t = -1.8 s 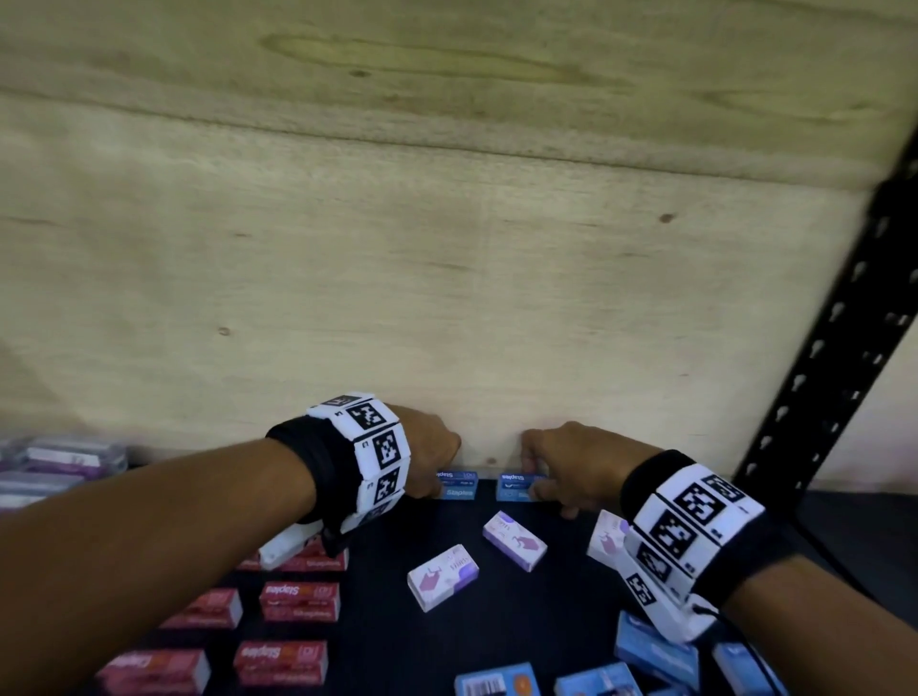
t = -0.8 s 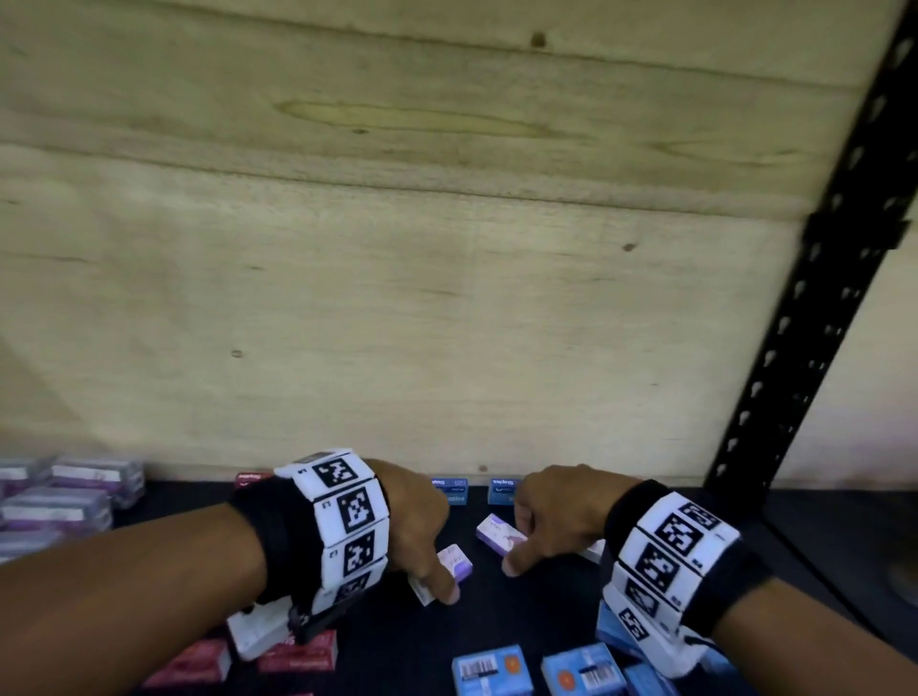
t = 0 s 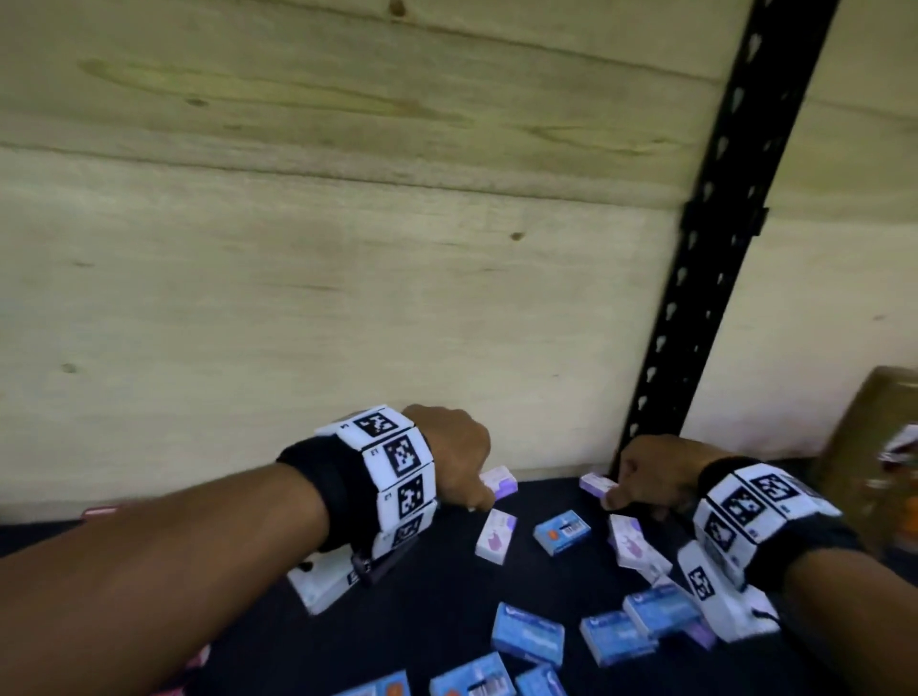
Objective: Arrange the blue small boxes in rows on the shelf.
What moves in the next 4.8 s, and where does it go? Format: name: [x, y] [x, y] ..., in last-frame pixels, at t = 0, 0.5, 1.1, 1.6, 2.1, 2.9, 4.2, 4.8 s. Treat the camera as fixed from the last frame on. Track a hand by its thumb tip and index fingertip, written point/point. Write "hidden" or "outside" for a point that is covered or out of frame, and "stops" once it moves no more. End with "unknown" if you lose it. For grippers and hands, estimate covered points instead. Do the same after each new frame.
blue staples box: [561, 532] [561, 532] [561, 532] [565, 531] [570, 534] [473, 553] [344, 556] [327, 548]
blue staples box: [661, 608] [661, 608] [661, 608] [661, 608] [661, 608] [661, 608] [419, 547] [414, 537]
small purple and white box: [498, 482] [538, 478] [524, 489] stops
left hand: [491, 500]/[460, 478] [533, 493]/[499, 475] [511, 537]/[467, 517] [562, 529]/[526, 490] [568, 547]/[535, 519] [467, 539]/[436, 538] [339, 536]/[317, 550] [319, 526]/[295, 540]
right hand: [600, 502]/[640, 502] [596, 509]/[631, 490] [601, 517]/[625, 494] [612, 519]/[642, 524] [623, 510]/[652, 509] [653, 591]/[626, 568] [415, 543]/[412, 523] [424, 536]/[426, 519]

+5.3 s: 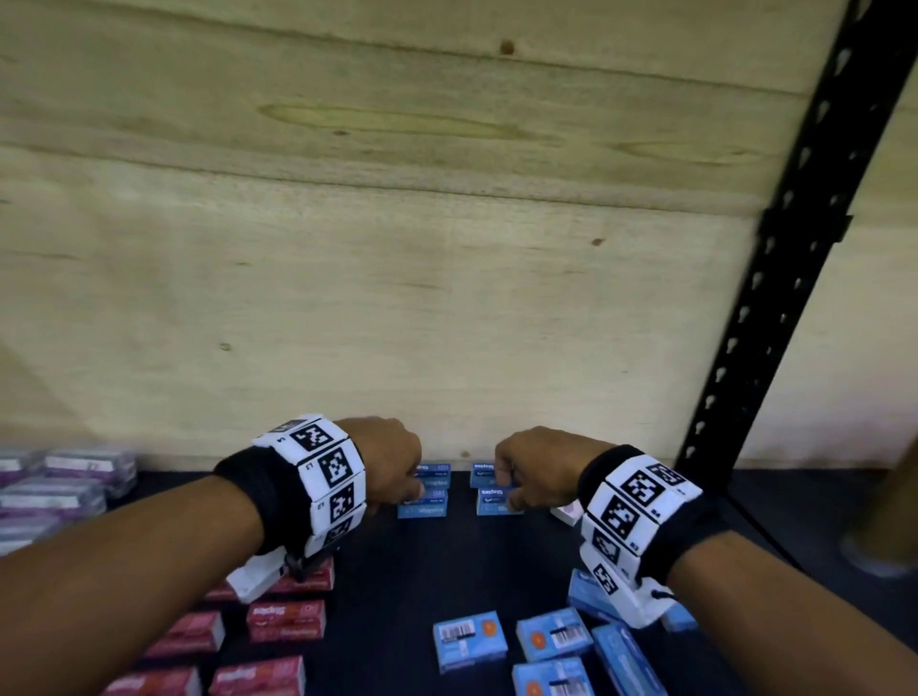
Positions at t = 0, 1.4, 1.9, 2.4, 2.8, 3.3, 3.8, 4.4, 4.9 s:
blue staples box: [470, 640] [463, 602] [467, 599] [438, 585] [425, 544] [396, 551] [433, 540] [429, 532] [432, 532]
blue staples box: [554, 634] [535, 588] [532, 585] [534, 575] [520, 552] [514, 540] [511, 530] [501, 529] [500, 530]
left hand: [422, 486]/[393, 484] [455, 592]/[437, 603] [463, 617]/[466, 580] [421, 588]/[457, 579] [421, 532]/[446, 524] [376, 528]/[375, 519] [409, 523]/[402, 530] [410, 511]/[412, 513] [411, 518]/[403, 506]
right hand: [508, 500]/[505, 484] [560, 576]/[550, 577] [552, 598]/[544, 575] [549, 586]/[542, 562] [529, 558]/[530, 542] [523, 545]/[527, 531] [522, 534]/[523, 519] [515, 539]/[516, 516] [515, 540]/[515, 518]

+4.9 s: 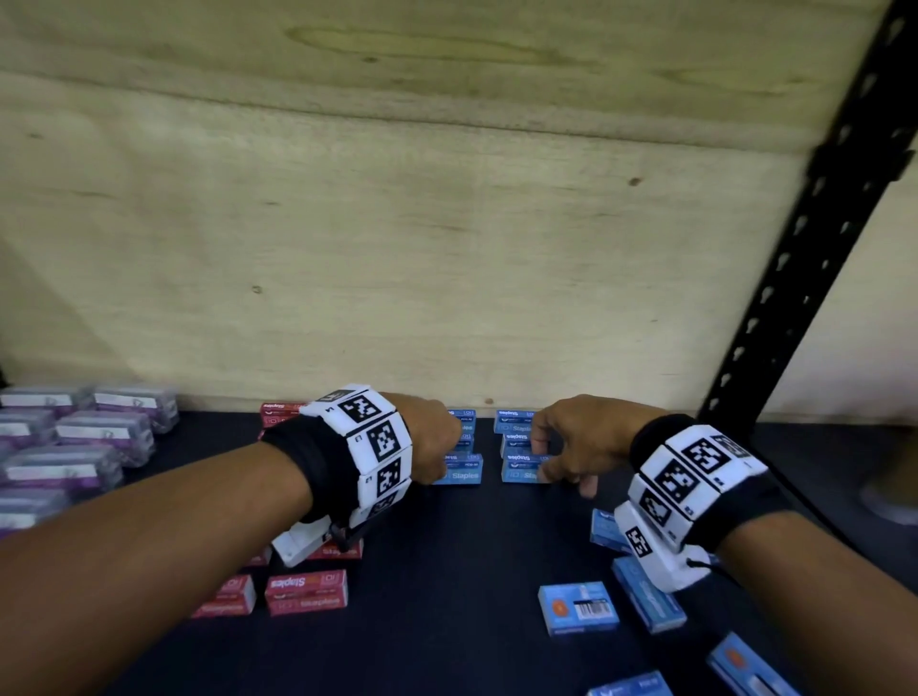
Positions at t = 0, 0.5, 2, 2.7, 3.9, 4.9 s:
blue staples box: [578, 607] [578, 607] [485, 528] [459, 502] [465, 530] [465, 530]
blue staples box: [610, 530] [610, 530] [554, 511] [537, 498] [544, 504] [544, 504]
blue staples box: [630, 686] [630, 686] [630, 686] [630, 686] outside [487, 563]
blue staples box: [648, 594] [648, 594] [648, 594] [648, 594] [659, 613] [584, 579]
left hand: [439, 456]/[432, 444] [450, 476]/[451, 424] [477, 510]/[456, 514] [448, 501]/[430, 487] outside/[593, 671] [452, 546]/[458, 521]
right hand: [540, 479]/[539, 459] [537, 484]/[542, 453] [572, 527]/[575, 498] [550, 510]/[552, 482] [633, 612]/[688, 598] [581, 561]/[575, 532]

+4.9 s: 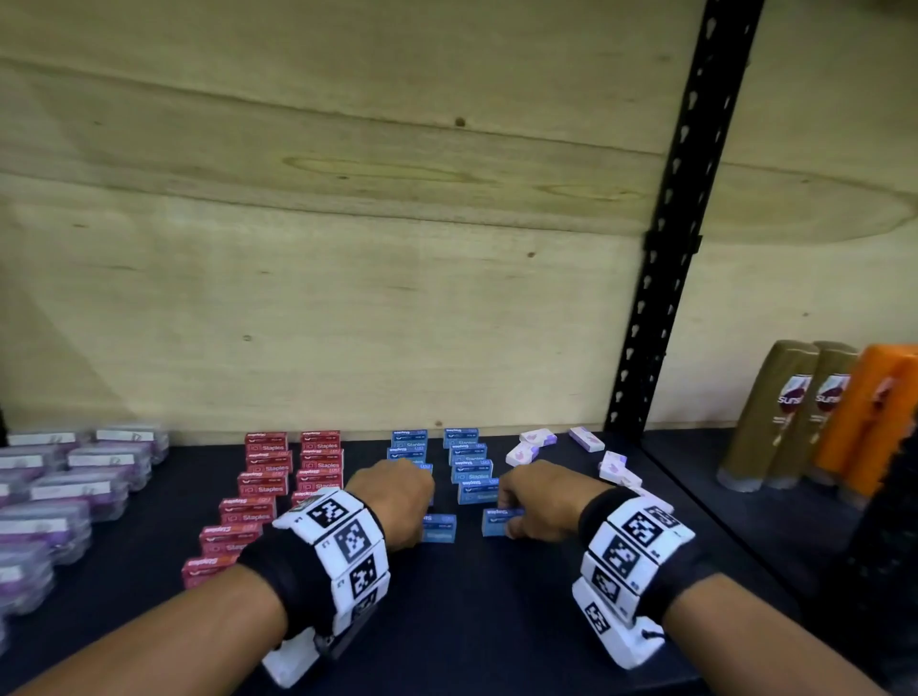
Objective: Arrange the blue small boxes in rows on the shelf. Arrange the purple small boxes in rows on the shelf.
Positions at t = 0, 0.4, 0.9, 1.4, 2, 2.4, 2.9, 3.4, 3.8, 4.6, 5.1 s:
blue staples box: [436, 528] [423, 518] [419, 509] stops
blue staples box: [502, 522] [493, 518] [490, 509] stops
blue staples box: [628, 595] [628, 595] [628, 595] [628, 595] [628, 595] [609, 590] [488, 552] [430, 550] [406, 523] stops
blue staples box: hidden hidden [599, 515] [599, 515] [600, 509] [604, 510] [569, 532] [500, 543] [485, 517] stops
left hand: [410, 522]/[414, 507] [399, 513]/[399, 494] [424, 502]/[417, 475] [516, 585]/[514, 558] [612, 591]/[643, 559] [593, 585]/[603, 572] [481, 542]/[469, 542] [422, 540]/[410, 542] [448, 510]/[423, 508] [506, 441]/[505, 436] [514, 446]/[518, 438]
right hand: [507, 526]/[504, 509] [504, 521]/[498, 505] [520, 514]/[518, 491] [640, 546]/[635, 528] [620, 521]/[598, 491] [619, 533]/[615, 508] [583, 541]/[582, 521] [512, 554]/[510, 528] [532, 517]/[535, 494] [559, 432]/[538, 424] [560, 448]/[552, 433]

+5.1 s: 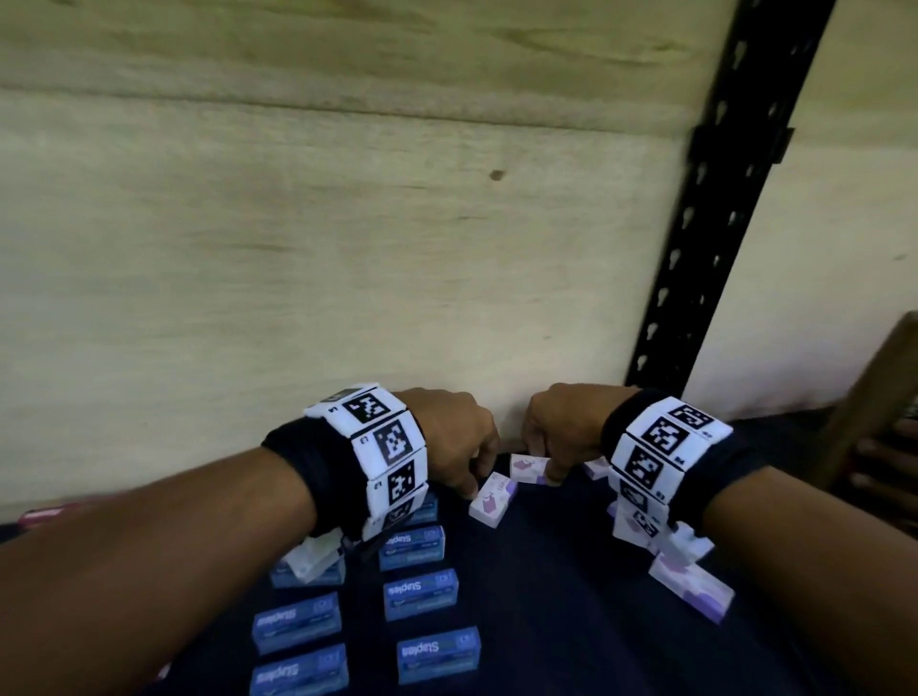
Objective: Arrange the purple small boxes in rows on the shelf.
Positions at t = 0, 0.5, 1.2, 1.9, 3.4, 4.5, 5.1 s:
small purple and white box: [532, 469] [571, 457] [559, 468] [567, 474] [581, 458] stops
small purple and white box: [598, 468] [598, 468] hidden hidden [613, 456] [661, 485] [624, 482]
small purple and white box: [630, 524] [630, 524] [630, 524] [630, 524] [630, 524] [628, 514] [556, 521]
left hand: [480, 493]/[487, 473] [479, 490]/[532, 475] [492, 498]/[520, 486] [481, 496]/[480, 468] [543, 523]/[543, 496] [612, 540]/[581, 508] [544, 508]/[515, 523]
right hand: [550, 481]/[537, 452] [582, 462]/[571, 446] [566, 489]/[578, 466] [579, 480]/[562, 466] [628, 479]/[641, 454] [694, 498]/[688, 472] [644, 486]/[634, 469]

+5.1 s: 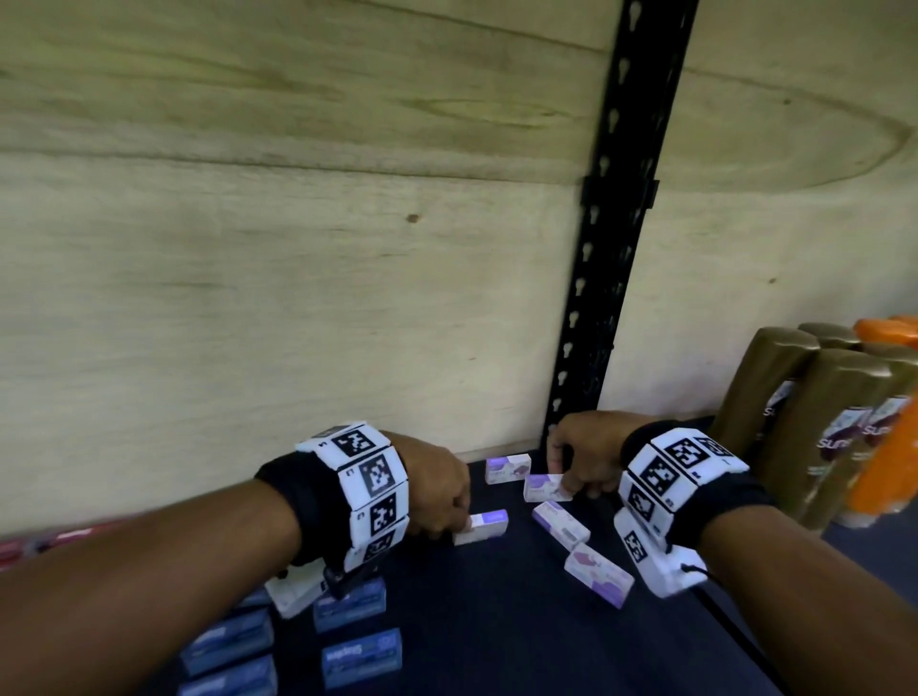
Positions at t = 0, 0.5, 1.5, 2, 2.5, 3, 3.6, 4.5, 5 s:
small purple and white box: [545, 488] [538, 490] [525, 490] stops
small purple and white box: [480, 527] [472, 531] [453, 508] [450, 508] [462, 509] stops
small purple and white box: [561, 524] [561, 524] [561, 524] [561, 524] [560, 521] [528, 549] [474, 564] [472, 548] [471, 543]
small purple and white box: [598, 574] [598, 574] [598, 574] [598, 574] [598, 574] [598, 574] [600, 574] [546, 535] [554, 526]
left hand: [469, 515]/[445, 532] [459, 488]/[514, 500] [443, 499]/[432, 484] [443, 498]/[430, 468] [445, 530]/[430, 496] [506, 577]/[491, 517] [458, 556]/[444, 538] [453, 540]/[445, 528] [458, 538]/[441, 519]
right hand: [564, 490]/[556, 475] [557, 490]/[552, 478] [538, 490]/[537, 476] [540, 492]/[561, 481] [576, 533]/[603, 518] [549, 544]/[553, 552] [585, 569]/[575, 532] [528, 520]/[539, 517] [566, 537]/[559, 519]

